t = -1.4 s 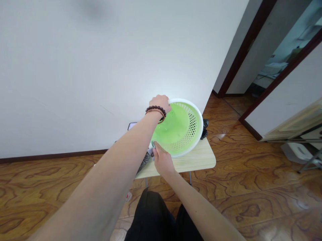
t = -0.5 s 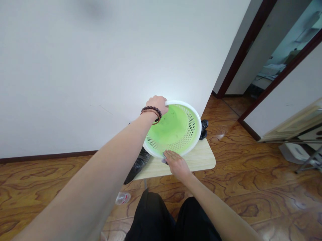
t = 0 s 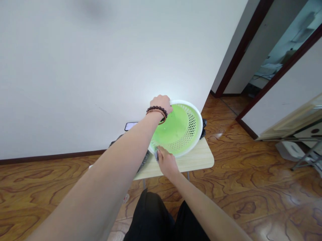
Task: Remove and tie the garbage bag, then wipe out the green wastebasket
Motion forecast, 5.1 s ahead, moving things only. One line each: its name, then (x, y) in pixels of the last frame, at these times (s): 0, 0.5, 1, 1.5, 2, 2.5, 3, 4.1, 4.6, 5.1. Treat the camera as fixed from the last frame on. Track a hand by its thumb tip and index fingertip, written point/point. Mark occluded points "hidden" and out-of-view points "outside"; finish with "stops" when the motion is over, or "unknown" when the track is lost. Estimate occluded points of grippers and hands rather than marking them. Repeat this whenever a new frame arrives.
small gray wiping cloth: (157, 155) (161, 160) (148, 146) (159, 158) (162, 159) (170, 135) (166, 139) (167, 144) stops
right hand: (160, 152)/(157, 146) (164, 157)/(160, 150) (149, 146)/(148, 138) (163, 157)/(158, 150) (167, 159)/(161, 152) (171, 136)/(169, 137) (163, 141)/(165, 137) (169, 148)/(164, 146) (168, 142)/(166, 143) (168, 144)/(167, 143)

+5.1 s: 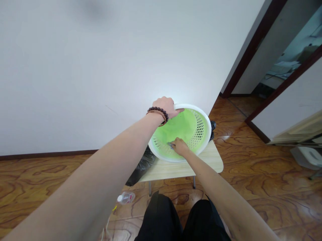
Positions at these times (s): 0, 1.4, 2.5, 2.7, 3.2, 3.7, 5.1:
small gray wiping cloth: (172, 145) (172, 139) (169, 144) (169, 148) (172, 150) (170, 151) (176, 152)
left hand: (182, 110)/(172, 108) (171, 108)/(175, 104) (173, 109)/(176, 104) (173, 110)/(176, 105) (174, 109)/(176, 105) (175, 110)/(176, 105) (172, 110)/(166, 108)
right hand: (172, 145)/(172, 145) (174, 140)/(171, 140) (173, 144)/(169, 142) (174, 149)/(168, 147) (177, 152)/(169, 148) (175, 153)/(167, 150) (181, 154)/(173, 150)

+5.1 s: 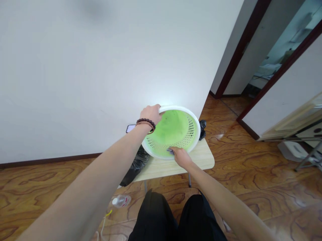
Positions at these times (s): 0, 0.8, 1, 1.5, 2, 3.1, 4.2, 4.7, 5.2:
small gray wiping cloth: (171, 151) (170, 136) (164, 141) (165, 144) (166, 146) (164, 146) (161, 144) (166, 147) (164, 148)
left hand: (165, 111)/(159, 110) (176, 108)/(168, 105) (176, 111)/(174, 107) (173, 113)/(174, 108) (168, 113)/(168, 108) stops
right hand: (175, 152)/(168, 149) (173, 138)/(169, 135) (167, 142)/(163, 140) (168, 146)/(163, 144) (169, 146)/(164, 145) (166, 146)/(162, 145) (165, 146)/(160, 144) (170, 146)/(165, 146) (168, 148)/(162, 146)

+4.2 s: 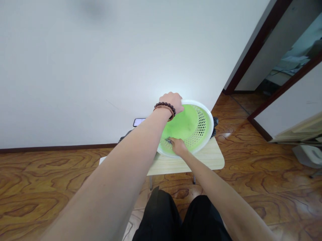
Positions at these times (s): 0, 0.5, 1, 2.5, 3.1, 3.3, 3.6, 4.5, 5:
small gray wiping cloth: (169, 141) (175, 144) (171, 145) (175, 137) (174, 153) (175, 150) (169, 138) (172, 136) (172, 151)
right hand: (173, 143)/(168, 140) (178, 144)/(173, 142) (175, 146)/(170, 143) (178, 139)/(173, 137) (177, 154)/(172, 152) (178, 149)/(173, 147) (171, 137)/(169, 135) (173, 137)/(171, 134) (173, 154)/(171, 148)

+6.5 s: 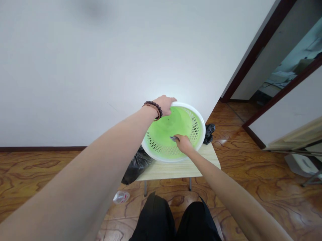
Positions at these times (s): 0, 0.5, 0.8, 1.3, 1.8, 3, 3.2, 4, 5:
small gray wiping cloth: (174, 139) (167, 147) (169, 156) (166, 144) (168, 144) (167, 145) stops
right hand: (176, 140)/(173, 139) (169, 148)/(165, 146) (173, 156)/(168, 155) (168, 146)/(166, 142) (173, 147)/(168, 142) (168, 148)/(169, 146) (169, 145)/(170, 143) (169, 148)/(171, 147) (173, 146)/(170, 140)

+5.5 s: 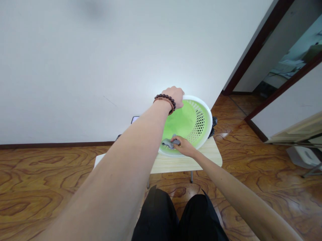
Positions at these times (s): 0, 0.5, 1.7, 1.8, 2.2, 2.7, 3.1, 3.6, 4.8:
small gray wiping cloth: (171, 142) (170, 143) (179, 138) (178, 141) (177, 150) (181, 152) (179, 153) (182, 149) (172, 137)
right hand: (175, 145)/(171, 142) (172, 151)/(167, 142) (182, 137)/(183, 141) (181, 139)/(183, 143) (182, 146)/(177, 146) (188, 156)/(177, 149) (187, 153)/(183, 155) (184, 149)/(181, 144) (177, 141)/(172, 139)

